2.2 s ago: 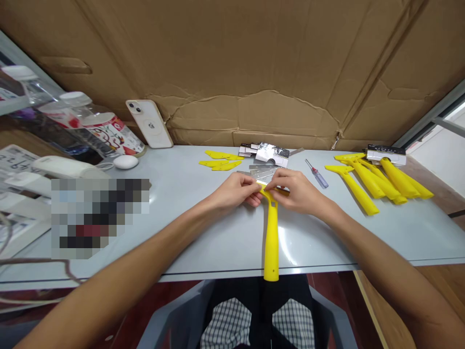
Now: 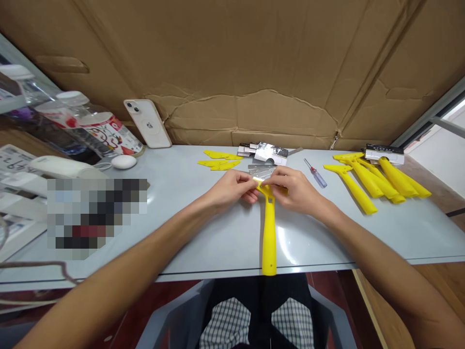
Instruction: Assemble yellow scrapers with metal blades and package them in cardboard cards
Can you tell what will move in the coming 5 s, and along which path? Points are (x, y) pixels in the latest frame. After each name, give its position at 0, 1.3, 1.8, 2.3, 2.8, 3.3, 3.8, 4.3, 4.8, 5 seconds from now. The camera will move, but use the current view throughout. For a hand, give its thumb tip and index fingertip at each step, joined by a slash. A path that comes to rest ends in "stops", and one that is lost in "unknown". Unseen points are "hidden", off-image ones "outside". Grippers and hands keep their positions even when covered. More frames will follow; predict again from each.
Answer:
yellow scraper with metal blade: (270, 223) (270, 216) (270, 210) (254, 197) (254, 192) (253, 191) (240, 202) (238, 194) stops
left hand: (260, 186)/(259, 192) (259, 180)/(257, 187) (258, 174)/(257, 181) (269, 192)/(264, 166) (262, 192)/(266, 171) (261, 190)/(263, 168) (263, 189)/(262, 181) (258, 183)/(249, 189) stops
right hand: (273, 187)/(261, 189) (274, 178)/(270, 175) (268, 179)/(271, 182) (268, 174)/(275, 178) (266, 177)/(275, 180) (266, 178)/(273, 181) (281, 152)/(275, 169) (296, 173)/(290, 174) (294, 178)/(291, 181) (296, 175)/(292, 178)

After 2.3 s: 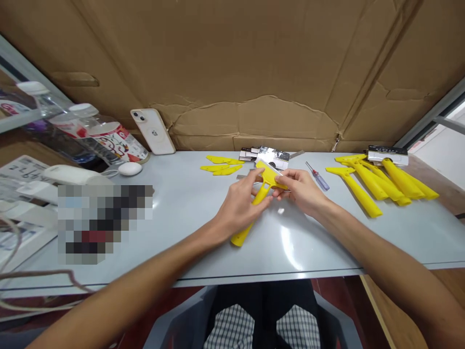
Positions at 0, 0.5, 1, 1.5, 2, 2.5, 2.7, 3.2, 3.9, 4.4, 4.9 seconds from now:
yellow scraper with metal blade: (256, 202) (256, 196) (256, 196) (242, 206) (241, 199) (240, 199) (240, 199) (240, 201) (241, 203) (237, 196) (238, 196)
small purple-handled screwdriver: (318, 176) (318, 176) (318, 176) (318, 176) hidden hidden hidden hidden hidden (317, 175) (295, 174)
left hand: (271, 196)/(266, 170) (265, 196)/(267, 175) (264, 194)/(265, 172) (265, 193)/(264, 185) (260, 188)/(251, 193) (257, 188)/(251, 192) (257, 187)/(249, 193) (259, 188)/(252, 191) (261, 192)/(256, 196) (254, 179)/(247, 177) (256, 179)/(247, 180)
right hand: (270, 178)/(277, 182) (268, 181)/(276, 184) (268, 182)/(275, 185) (282, 157)/(276, 173) (298, 176)/(292, 177) (296, 181)/(293, 185) (298, 178)/(295, 181) (276, 178)/(275, 179) (274, 181)/(281, 175) (316, 176)/(315, 167) (296, 178)/(286, 176)

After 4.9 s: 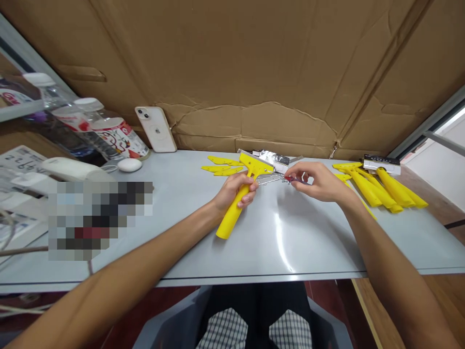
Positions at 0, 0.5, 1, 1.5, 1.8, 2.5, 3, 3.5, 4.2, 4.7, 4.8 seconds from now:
small purple-handled screwdriver: (294, 178) (295, 178) (293, 176) (290, 177) (289, 176) (291, 177) (289, 172) stops
right hand: (295, 182)/(286, 180) (294, 182)/(285, 180) (294, 180)/(282, 178) (291, 177)/(280, 180) (288, 177)/(280, 180) (286, 178)/(289, 181) (288, 174)/(289, 173) stops

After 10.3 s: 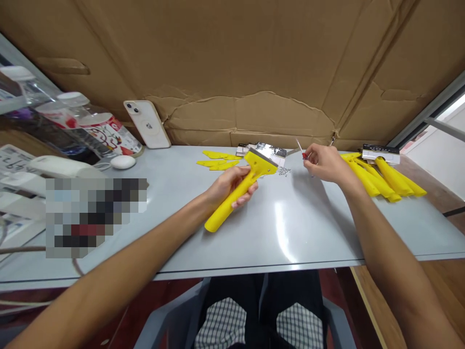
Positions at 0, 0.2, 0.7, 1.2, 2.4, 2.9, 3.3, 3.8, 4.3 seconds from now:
yellow scraper with metal blade: (238, 192) (243, 196) (254, 195) (253, 195) (253, 198) (254, 202) (253, 201) (252, 195) (243, 187)
small purple-handled screwdriver: (305, 156) (308, 160) (310, 166) hidden hidden hidden hidden hidden hidden
left hand: (252, 171)/(251, 179) (261, 174)/(262, 165) (263, 177)/(258, 171) (265, 177)/(257, 171) (269, 181)/(261, 174) (272, 185)/(266, 179) (270, 184)/(266, 178) (268, 178)/(265, 170) (260, 183)/(267, 169)
right hand: (305, 163)/(303, 160) (311, 168)/(309, 164) (313, 171)/(310, 166) (301, 166)/(295, 167) (295, 172)/(292, 175) (274, 175)/(273, 178) (272, 177)/(271, 178) (272, 170)/(275, 164) (270, 173)/(274, 163)

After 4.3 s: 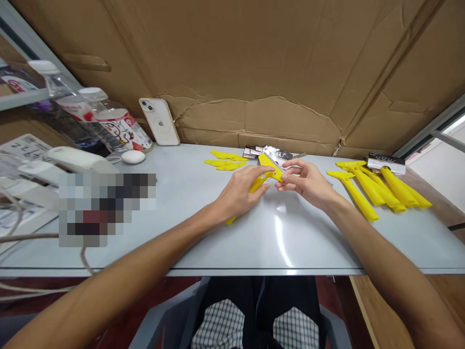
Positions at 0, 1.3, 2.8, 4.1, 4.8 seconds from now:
yellow scraper with metal blade: (251, 189) (252, 196) (254, 203) stops
small purple-handled screwdriver: hidden hidden (326, 179) (326, 179) (316, 173)
left hand: (268, 186)/(276, 173) (270, 177)/(271, 169) (277, 185)/(271, 182) (279, 188)/(272, 185) (276, 182)/(269, 179)
right hand: (281, 177)/(283, 167) (304, 181)/(300, 184) (280, 179)/(279, 182) (276, 180)/(286, 175) (318, 178)/(314, 171)

